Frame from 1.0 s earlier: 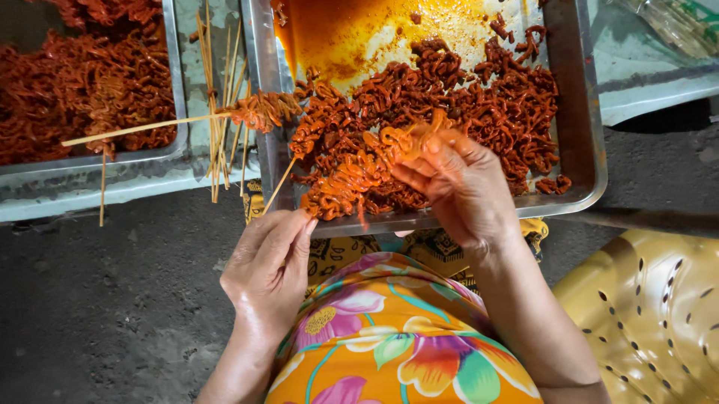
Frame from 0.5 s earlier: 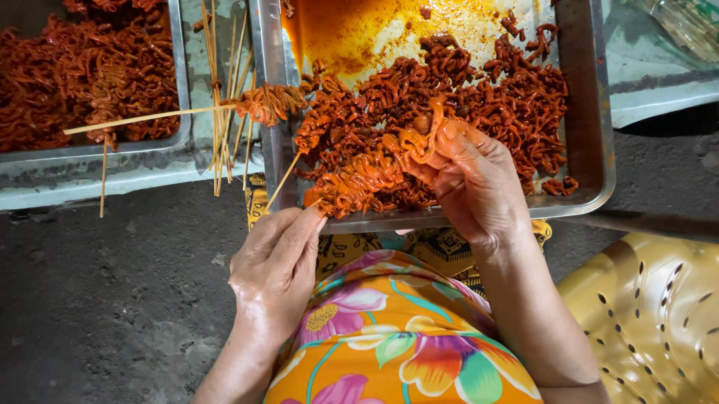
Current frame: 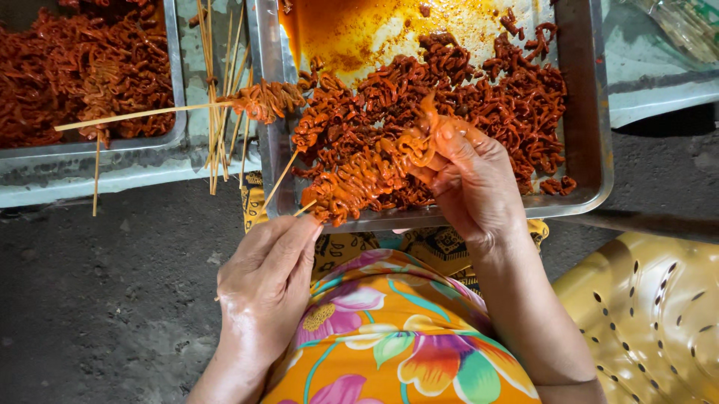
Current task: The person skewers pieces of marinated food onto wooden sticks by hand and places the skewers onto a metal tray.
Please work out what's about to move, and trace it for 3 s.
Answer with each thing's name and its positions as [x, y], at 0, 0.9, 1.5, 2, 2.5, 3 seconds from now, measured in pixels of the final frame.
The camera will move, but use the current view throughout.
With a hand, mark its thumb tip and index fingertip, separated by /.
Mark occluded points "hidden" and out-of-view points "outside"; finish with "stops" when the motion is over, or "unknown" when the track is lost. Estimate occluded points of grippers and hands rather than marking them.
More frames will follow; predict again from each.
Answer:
left hand: [317, 233]/[312, 216] [312, 228]/[305, 217] [307, 224]/[298, 215] [302, 225]/[294, 214] [305, 227]/[296, 216] [318, 215]/[308, 206]
right hand: [449, 133]/[436, 123] [480, 92]/[414, 108] [438, 128]/[437, 113] [439, 131]/[444, 115] [432, 130]/[432, 120] [486, 102]/[433, 108]

